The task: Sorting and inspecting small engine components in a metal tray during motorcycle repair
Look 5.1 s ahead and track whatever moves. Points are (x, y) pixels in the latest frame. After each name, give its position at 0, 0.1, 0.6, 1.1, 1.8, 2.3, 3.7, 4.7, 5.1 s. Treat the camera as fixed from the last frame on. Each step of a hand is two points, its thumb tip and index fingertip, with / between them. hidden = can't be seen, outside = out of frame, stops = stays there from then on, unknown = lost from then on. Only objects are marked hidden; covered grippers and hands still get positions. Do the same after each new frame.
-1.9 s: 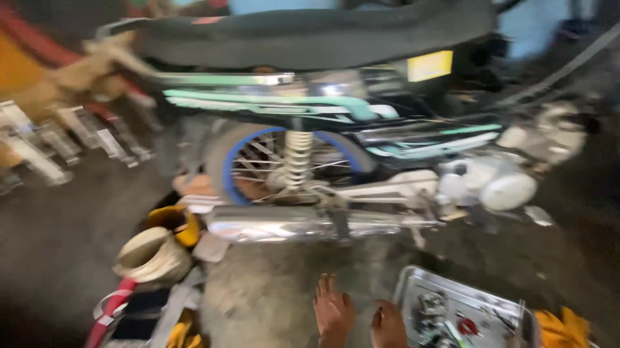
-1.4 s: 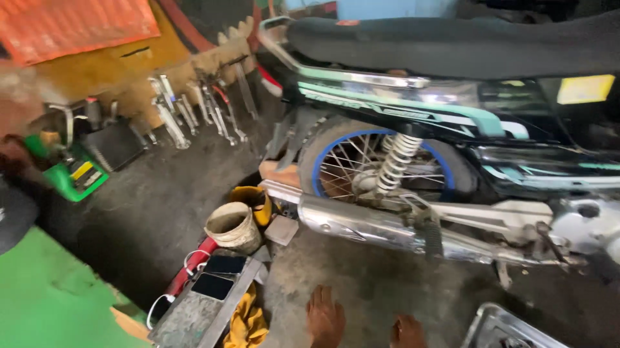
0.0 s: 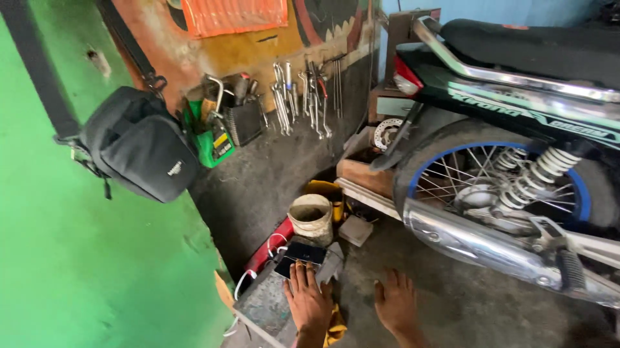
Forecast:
dark-handled screwdriver: hidden hidden hidden hidden hidden hidden (402, 203) outside outside
left hand: (326, 286)/(309, 265) (320, 283)/(304, 260) (287, 228)/(271, 207) (257, 180)/(242, 157) (246, 139)/(228, 123) (234, 135)/(223, 121) (392, 208)/(394, 187) outside outside
right hand: (379, 287)/(387, 271) (368, 284)/(376, 269) (333, 228)/(338, 211) (307, 195)/(310, 175) (302, 173)/(303, 157) (304, 174)/(307, 157) (408, 186)/(399, 184) outside outside

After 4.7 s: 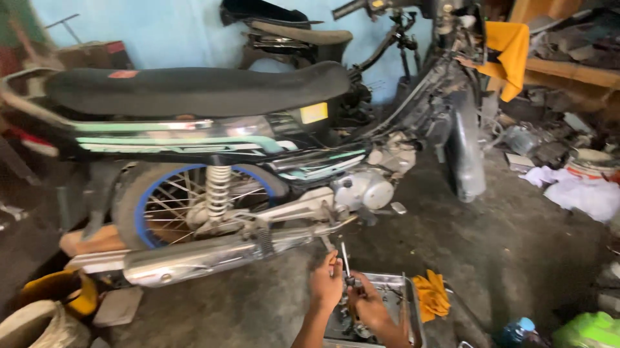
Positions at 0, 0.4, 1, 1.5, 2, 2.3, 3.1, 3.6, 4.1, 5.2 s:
dark-handled screwdriver: (347, 269) (369, 279) (369, 289) (352, 294) (360, 293) (359, 293) (365, 302) (365, 295) (378, 308) (366, 310)
left hand: (340, 263)/(337, 253) (366, 269)/(365, 269) (360, 276)/(365, 275) (339, 272)/(347, 272) (347, 290)/(349, 290) (352, 292)/(354, 294) (347, 282)/(351, 291) (350, 280)/(358, 282) (336, 291)/(335, 291) (346, 306)/(331, 290)
right hand: (350, 292)/(348, 275) (374, 300)/(375, 284) (375, 305)/(374, 288) (361, 311)/(354, 289) (370, 304)/(364, 288) (369, 303)/(364, 290) (376, 310)/(375, 304) (372, 309)/(372, 297) (383, 319)/(384, 313) (372, 321)/(370, 309)

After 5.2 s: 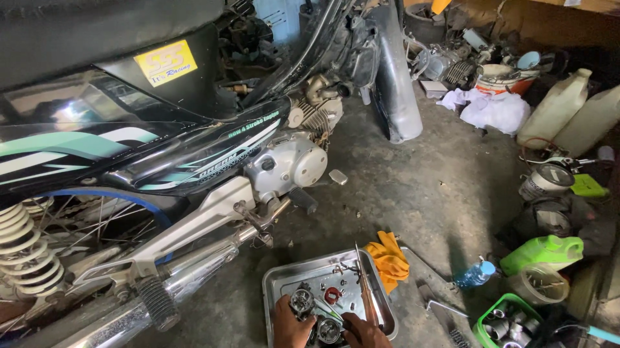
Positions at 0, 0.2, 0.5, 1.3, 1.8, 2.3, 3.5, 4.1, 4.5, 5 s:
dark-handled screwdriver: (339, 320) (340, 321) (343, 320) (351, 327) (344, 318) (347, 318) (344, 323) (341, 328) stops
metal carburetor body: (301, 303) (307, 304) (313, 304) (314, 302) (312, 298) (313, 297) (306, 297) stops
left hand: (314, 317)/(294, 300) (315, 322)/(294, 296) (317, 323)/(303, 294) (309, 306)/(303, 290) (308, 305)/(300, 284) (309, 305)/(302, 286) (313, 300)/(301, 290) (311, 291)/(296, 288) (311, 292)/(296, 277) (312, 292)/(298, 277)
right hand: (347, 333)/(343, 317) (347, 333)/(344, 318) (351, 335)/(348, 317) (360, 347)/(359, 335) (352, 329)/(348, 327) (353, 326)/(347, 329) (358, 338)/(348, 327) (349, 344)/(344, 329) stops

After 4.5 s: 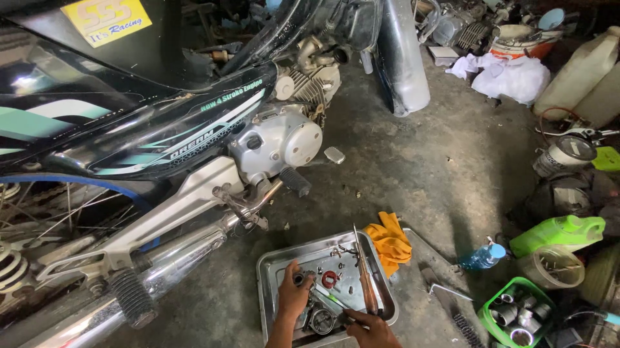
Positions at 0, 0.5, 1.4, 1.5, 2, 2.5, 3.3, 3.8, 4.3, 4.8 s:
left hand: (310, 278)/(296, 262) (311, 278)/(298, 263) (310, 279)/(297, 262) (309, 279)/(297, 262) (306, 276)/(296, 262) (305, 276)/(292, 263) (306, 277)/(291, 263) (307, 283)/(288, 268) (303, 287)/(281, 263) (305, 282)/(281, 259)
right hand: (350, 330)/(347, 315) (351, 329)/(347, 316) (349, 323)/(342, 312) (347, 323)/(341, 312) (343, 318)/(337, 307) (338, 318)/(334, 307) (342, 315)/(352, 316) (356, 317)/(348, 301) (357, 315)/(352, 301) (363, 320)/(351, 302)

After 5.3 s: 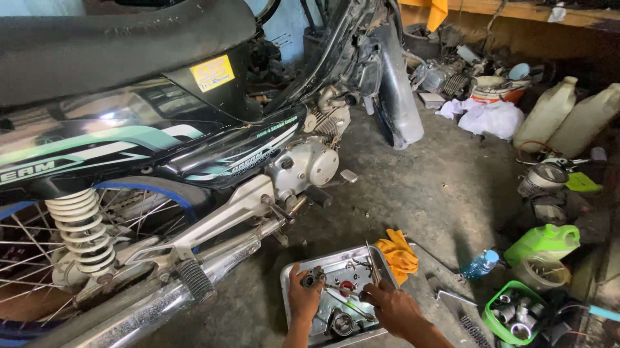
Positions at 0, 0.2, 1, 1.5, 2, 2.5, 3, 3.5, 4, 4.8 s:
dark-handled screwdriver: (353, 293) (354, 294) (351, 284) (354, 291) (359, 290) (355, 289) (353, 290) (356, 287) (361, 282) (355, 287)
left hand: (321, 283)/(298, 266) (320, 286)/(297, 269) (313, 285)/(291, 269) (311, 286)/(286, 269) (318, 287)/(305, 272) (314, 287)/(304, 273) (312, 286)/(303, 273) (321, 284)/(311, 269) (315, 282)/(304, 269) (314, 281)/(304, 268)
right hand: (376, 305)/(366, 291) (374, 305)/(369, 294) (367, 294)/(358, 283) (369, 294)/(360, 292) (379, 300)/(365, 291) (375, 299)/(364, 290) (376, 302)/(361, 288) (368, 293)/(367, 285) (375, 284)/(373, 290) (375, 285)/(372, 298)

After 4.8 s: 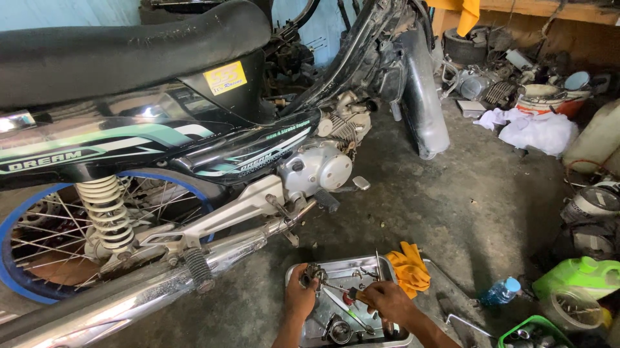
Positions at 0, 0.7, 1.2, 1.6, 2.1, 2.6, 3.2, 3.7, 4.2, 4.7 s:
metal carburetor body: (312, 276) (313, 280) (321, 291) (326, 292) stops
left hand: (315, 281)/(306, 267) (316, 286)/(309, 270) (324, 295)/(319, 280) (327, 296)/(322, 279) (329, 297)/(324, 278) (329, 295)/(322, 279) (330, 296)/(322, 279) (330, 296)/(321, 279) (328, 297)/(317, 278) (329, 298)/(324, 285)
right hand: (368, 291)/(365, 304) (356, 297)/(356, 303) (358, 305)/(355, 304) (359, 297)/(357, 307) (360, 296)/(369, 307) (362, 293)/(361, 304) (360, 293)/(370, 305) (356, 293)/(357, 302) stops

